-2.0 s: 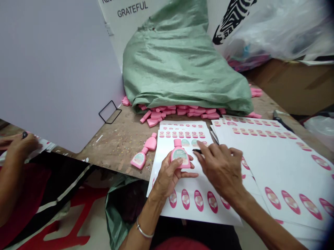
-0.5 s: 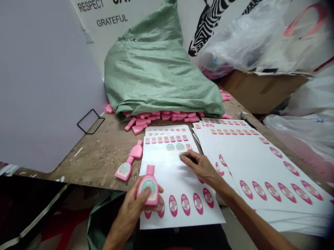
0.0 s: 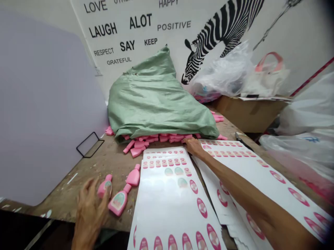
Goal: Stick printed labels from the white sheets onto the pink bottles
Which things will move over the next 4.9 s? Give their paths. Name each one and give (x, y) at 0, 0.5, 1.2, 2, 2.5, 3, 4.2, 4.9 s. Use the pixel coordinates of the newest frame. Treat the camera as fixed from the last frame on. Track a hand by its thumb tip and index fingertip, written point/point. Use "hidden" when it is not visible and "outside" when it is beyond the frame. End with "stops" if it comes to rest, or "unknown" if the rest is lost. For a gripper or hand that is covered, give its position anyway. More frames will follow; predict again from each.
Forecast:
pink bottle: hidden (178, 175) (175, 185) (175, 185) (170, 184) (170, 188) (173, 191) (104, 191)
black tweezers: (188, 174) (186, 163) (191, 178) (191, 178) (201, 176) (191, 185) (184, 175) (178, 170)
pale green printed label: (182, 183) hidden hidden hidden (185, 177) (171, 190) (172, 194) (124, 193)
left hand: (109, 188)/(103, 179) (176, 188)/(171, 174) (177, 179)/(179, 181) (177, 179)/(179, 181) (161, 177)/(173, 180) (157, 180)/(177, 183) (184, 201)/(179, 189) (125, 179)/(119, 175)
right hand: (184, 144)/(185, 144) (177, 161)/(180, 163) (189, 177)/(189, 178) (186, 178)/(189, 178) (189, 174)/(192, 175) (177, 185)/(174, 181) (173, 190)/(175, 167) (173, 142)/(171, 143)

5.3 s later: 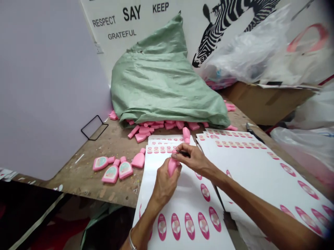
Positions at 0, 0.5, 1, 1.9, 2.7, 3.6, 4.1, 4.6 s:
pink bottle: (173, 164) (180, 160) (181, 160) (178, 159) (183, 163) (191, 168) (160, 170) (135, 172)
black tweezers: (183, 153) (193, 154) (193, 156) (208, 152) (204, 163) (213, 153) (214, 167) (212, 163)
pale green printed label: hidden hidden hidden (192, 151) (184, 163) (187, 168) hidden hidden
left hand: (181, 165)/(177, 158) (185, 152)/(182, 156) (184, 153)/(182, 155) (179, 151)/(181, 154) (173, 152)/(188, 158) (207, 173)/(195, 163) unknown
right hand: (176, 150)/(178, 152) (192, 153)/(191, 154) (189, 155)/(191, 156) (197, 150)/(199, 151) (192, 161)/(188, 161) (198, 164)/(201, 145) (205, 195)/(201, 161) (207, 163)/(206, 166)

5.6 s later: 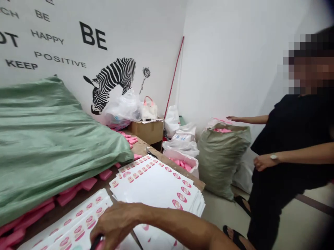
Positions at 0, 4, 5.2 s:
black tweezers: (97, 241) hidden (91, 233)
left hand: (126, 189)/(119, 178) outside outside
right hand: outside/(100, 247) (175, 170)/(171, 172) (89, 234)/(90, 235)

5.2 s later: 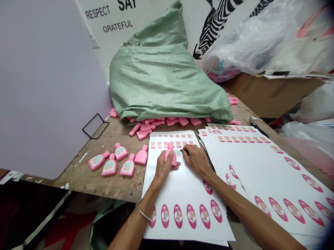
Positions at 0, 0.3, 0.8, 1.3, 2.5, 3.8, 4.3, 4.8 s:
pink bottle: (170, 156) (170, 156) (170, 156) (168, 158) (171, 169) (131, 167) stops
pink bottle: hidden hidden hidden hidden hidden (154, 170) (159, 177) (159, 180)
black tweezers: (185, 151) (186, 151) (184, 151) (197, 150) (195, 154) (201, 163) (212, 172) (267, 168)
white label sheet with pink ovals: (181, 181) (181, 181) (181, 181) (181, 181) (181, 181) (181, 181) (180, 179) (224, 183)
pale green printed label: (177, 153) (177, 153) (177, 153) (181, 149) (172, 168) hidden hidden hidden
left hand: (174, 151)/(173, 153) (173, 151)/(173, 154) (173, 151)/(172, 153) (163, 152)/(171, 154) (181, 173)/(180, 166) (159, 168)/(157, 164) (165, 176)/(160, 171) (168, 180)/(161, 173)
right hand: (184, 150)/(184, 152) (184, 151)/(184, 152) (181, 151)/(183, 152) (186, 149)/(185, 146) (180, 162)/(183, 146) (191, 170)/(198, 163) (207, 175)/(211, 175) (258, 166)/(255, 169)

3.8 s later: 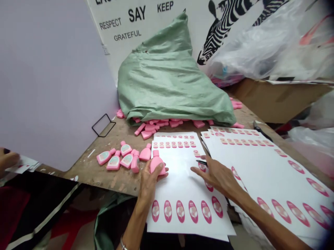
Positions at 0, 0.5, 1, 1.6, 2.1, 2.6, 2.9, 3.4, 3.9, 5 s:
pink bottle: (158, 165) (163, 173) (164, 175) (181, 181) (175, 192) (175, 192) (174, 191) (173, 190) (174, 192) (139, 170)
black tweezers: (202, 162) (213, 171) (266, 167) (215, 172) (193, 183) (193, 185) (192, 185) (202, 186) (194, 190) (199, 131)
white label sheet with pink ovals: (182, 178) (181, 176) (225, 183) (259, 174) stops
pale green printed label: hidden hidden (184, 187) (184, 187) (184, 187) (184, 187) (184, 187) (184, 187) (176, 192) hidden
left hand: (162, 163)/(160, 161) (168, 172)/(163, 167) (170, 174)/(164, 169) (183, 177)/(182, 176) (180, 187)/(178, 188) (180, 188)/(178, 186) (178, 187)/(178, 185) (164, 180)/(176, 181) (162, 179)/(180, 183) (145, 166)/(145, 169)
right hand: (193, 168)/(199, 162) (208, 173)/(212, 174) (258, 166)/(255, 169) (224, 171)/(221, 172) (193, 183)/(193, 185) (190, 185)/(193, 186) (190, 186)/(193, 184) (190, 183)/(191, 176) (183, 189)/(180, 183) (193, 135)/(197, 132)

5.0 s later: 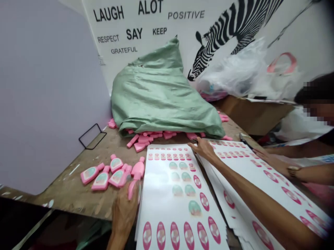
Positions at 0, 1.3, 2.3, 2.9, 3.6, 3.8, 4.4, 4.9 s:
black tweezers: (194, 142) (207, 200) (205, 201) (206, 199) (206, 199) (206, 199) (224, 203) (212, 210)
pale green printed label: (194, 208) (194, 208) (194, 208) (194, 208) (194, 208) (194, 208) (202, 205) (190, 215)
left hand: (140, 182)/(140, 184) (196, 203)/(193, 201) (195, 204)/(193, 202) (195, 204)/(193, 202) (195, 204)/(193, 202) (194, 204)/(192, 201) (178, 197)/(188, 199) (174, 196)/(189, 200)
right hand: (189, 146)/(192, 143) (207, 200)/(207, 202) (202, 200)/(204, 203) (205, 199)/(205, 201) (204, 199)/(205, 201) (201, 200)/(206, 200) (210, 198)/(210, 197) (197, 208)/(191, 199)

